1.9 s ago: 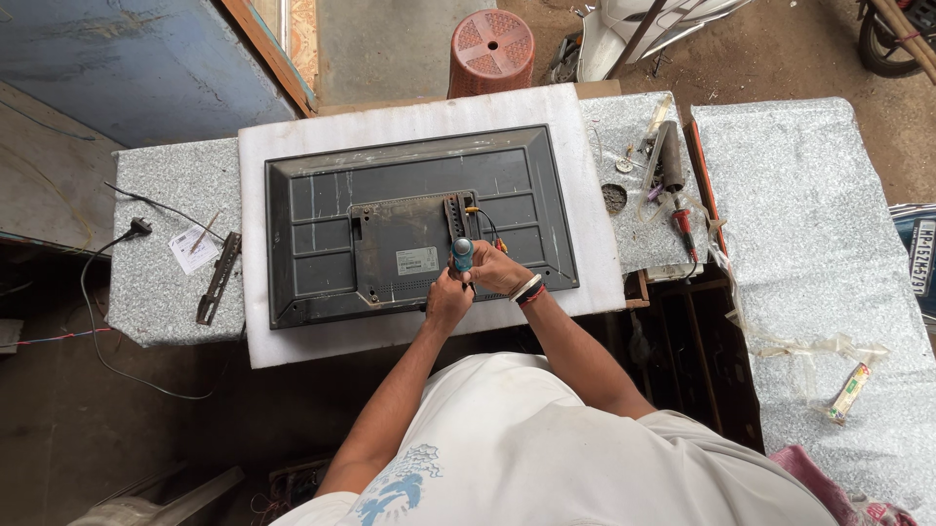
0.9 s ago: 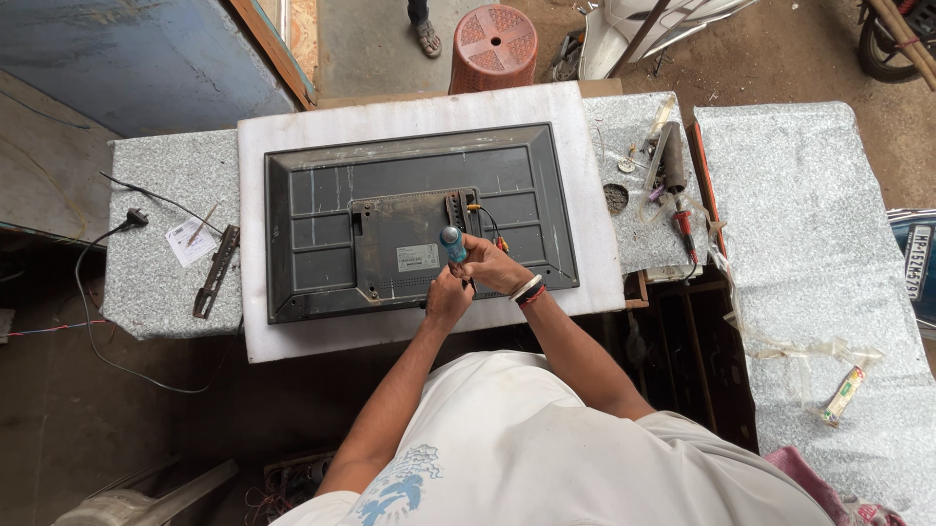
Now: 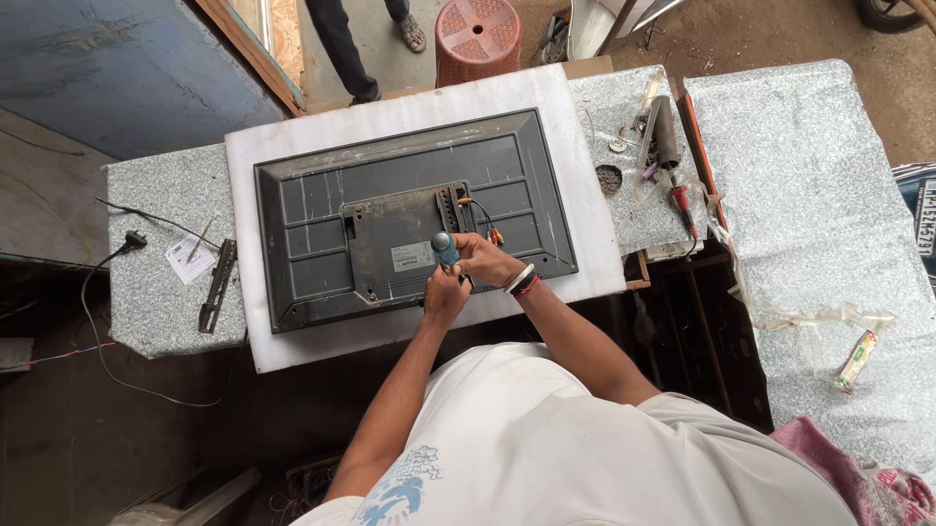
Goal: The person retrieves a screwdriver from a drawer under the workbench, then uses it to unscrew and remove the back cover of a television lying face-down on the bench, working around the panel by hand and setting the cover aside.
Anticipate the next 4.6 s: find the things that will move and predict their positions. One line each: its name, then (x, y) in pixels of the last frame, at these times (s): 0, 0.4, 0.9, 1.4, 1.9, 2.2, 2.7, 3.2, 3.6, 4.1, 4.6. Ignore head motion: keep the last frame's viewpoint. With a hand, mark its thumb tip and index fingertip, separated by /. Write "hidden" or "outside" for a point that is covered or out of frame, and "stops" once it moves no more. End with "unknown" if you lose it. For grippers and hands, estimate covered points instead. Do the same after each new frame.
blue-handled screwdriver: (446, 256) (443, 256) (441, 248) (447, 246) (456, 239) (457, 226) (570, 158) (577, 192) (566, 193) hidden hidden
black metal mounting bracket: (448, 219) (448, 219) (448, 219) (448, 219) (448, 219) (447, 234) (442, 239) (293, 293) (200, 310) (163, 275) (164, 282)
left hand: (472, 274)/(460, 253) (472, 274)/(459, 254) (473, 275)/(461, 256) (473, 274)/(461, 255) (472, 273)/(464, 265) (472, 272)/(468, 270) (465, 273)/(462, 270) (314, 296)/(310, 296) (223, 319)/(225, 317) (208, 295)/(195, 288) (357, 331)/(340, 291)
right hand: (445, 271)/(436, 260) (442, 270)/(436, 260) (443, 265)/(439, 259) (445, 259)/(437, 255) (444, 259)/(437, 255) (452, 234)/(442, 242) (570, 175)/(565, 162) (578, 206)/(582, 187) (559, 198)/(569, 190) (589, 186)/(585, 182) unknown

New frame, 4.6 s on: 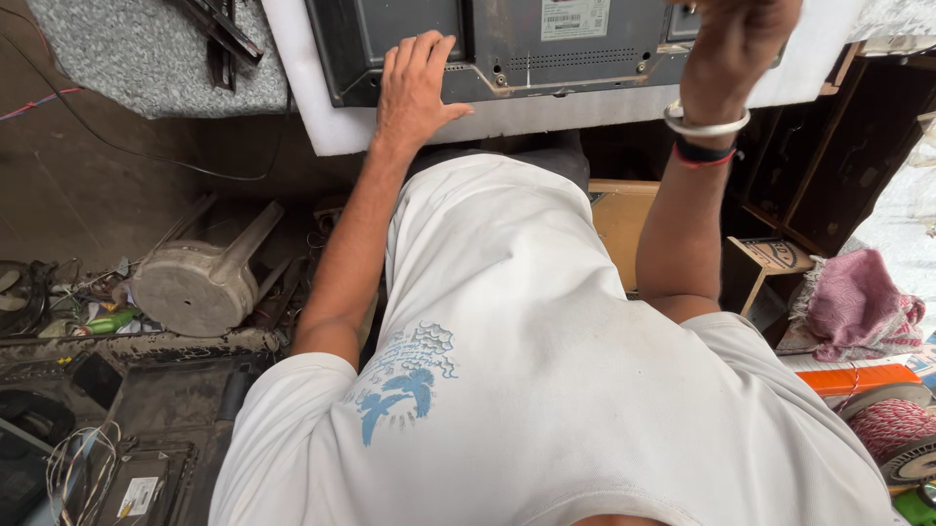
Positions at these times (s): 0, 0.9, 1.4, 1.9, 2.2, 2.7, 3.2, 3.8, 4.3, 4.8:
blue-handled screwdriver: hidden (628, 74) (588, 82) (540, 95) (528, 86) (519, 72) (516, 28) (500, 92) (501, 104) (521, 84)
left hand: (472, 106)/(455, 39) (456, 110)/(452, 71) (458, 103)/(456, 65) (486, 97)/(480, 49) (515, 71)/(534, 45) (518, 56)/(523, 45) (529, 43)/(505, 37) (512, 68)/(508, 46) (508, 66)/(499, 68) (516, 70)/(505, 60)

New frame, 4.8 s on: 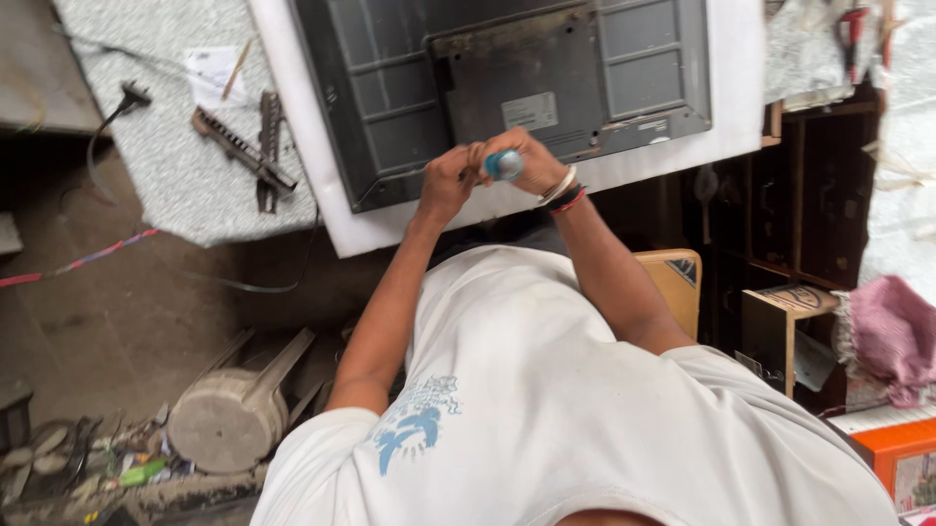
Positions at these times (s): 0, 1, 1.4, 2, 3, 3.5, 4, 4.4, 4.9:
blue-handled screwdriver: (496, 165) (490, 162) (488, 151) (493, 151) (567, 123) (530, 72) (498, 27) (509, 5) (466, 16)
left hand: (492, 160)/(482, 153) (488, 167)/(474, 162) (487, 180)/(480, 174) (484, 175)/(478, 176) (492, 149)/(489, 138) (295, 158)/(285, 152) (238, 166)/(227, 160) (247, 164)/(222, 150) (470, 38)/(467, 14)
right hand: (482, 170)/(478, 172) (475, 176)/(485, 157) (485, 170)/(471, 151) (483, 169)/(477, 159) (563, 132)/(539, 132) unknown

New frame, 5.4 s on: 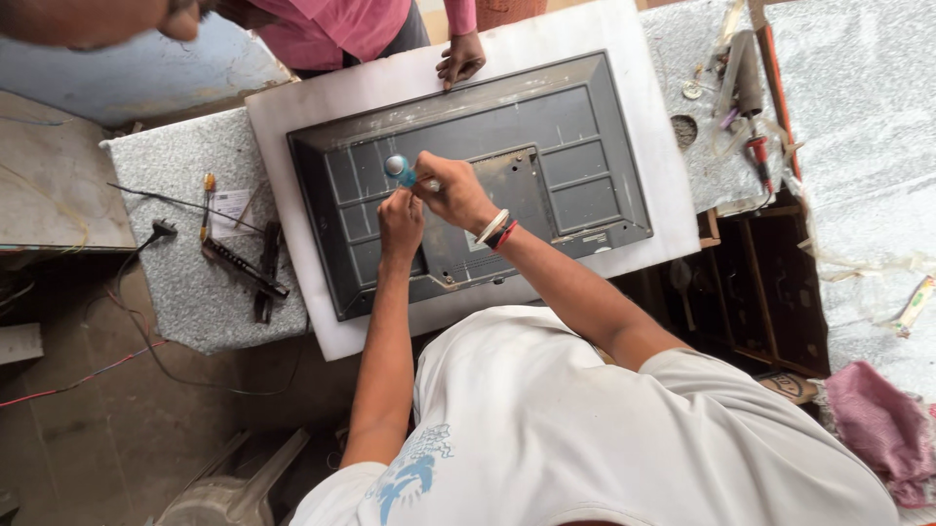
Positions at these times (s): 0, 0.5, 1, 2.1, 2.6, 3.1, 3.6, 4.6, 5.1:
blue-handled screwdriver: (402, 175) (403, 173) (415, 159) (410, 184) (401, 167) (472, 200) (648, 148) (571, 129) (548, 147)
left hand: (420, 181)/(417, 185) (426, 174)/(422, 170) (429, 171)/(423, 172) (425, 175)/(418, 171) (422, 176)/(410, 175) (507, 198)/(498, 186) (523, 201)/(492, 156) (532, 195)/(486, 149) (537, 170)/(529, 145)
right hand: (410, 187)/(424, 176) (403, 190)/(403, 153) (372, 164)/(408, 165) (412, 180)/(398, 154) (410, 189)/(392, 123) (476, 241)/(469, 179) (648, 156)/(664, 136) (563, 137)/(569, 116) (537, 145)/(537, 124)

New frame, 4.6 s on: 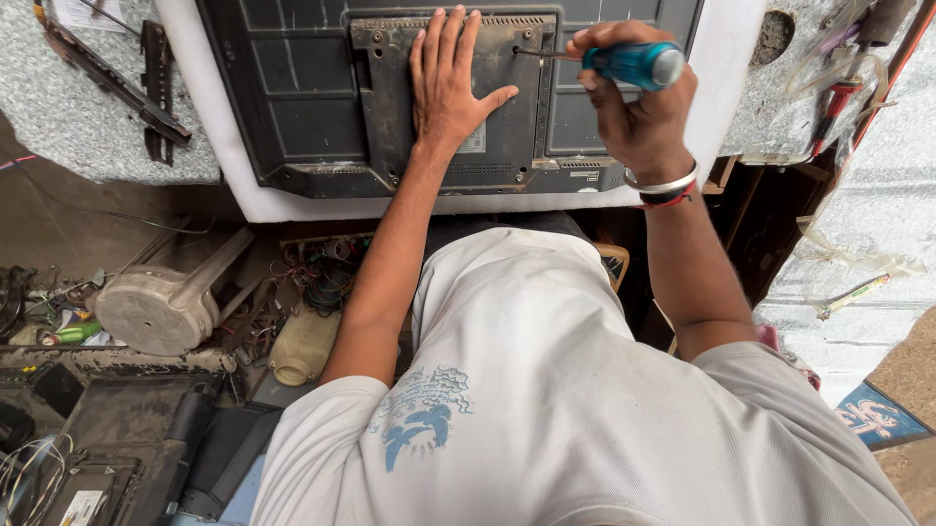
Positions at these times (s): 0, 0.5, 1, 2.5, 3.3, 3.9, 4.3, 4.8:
blue-handled screwdriver: (597, 60) (558, 60) (557, 57) (638, 75) (552, 78) (553, 55) (563, 61) (551, 69)
left hand: (524, 89)/outside (539, 66)/(540, 23) (534, 58)/(542, 34) (499, 66)/(471, 18) (522, 66)/(536, 38) (526, 48)/(528, 26) (530, 44)/(530, 21) (535, 38)/(515, 35)
right hand: (582, 66)/(603, 39) (534, 82)/(542, 55) (534, 81)/(547, 64) (566, 52)/(570, 52) (518, 66)/(519, 54) (578, 93)/(559, 38) (551, 87)/(552, 73) (556, 52)/(545, 61)

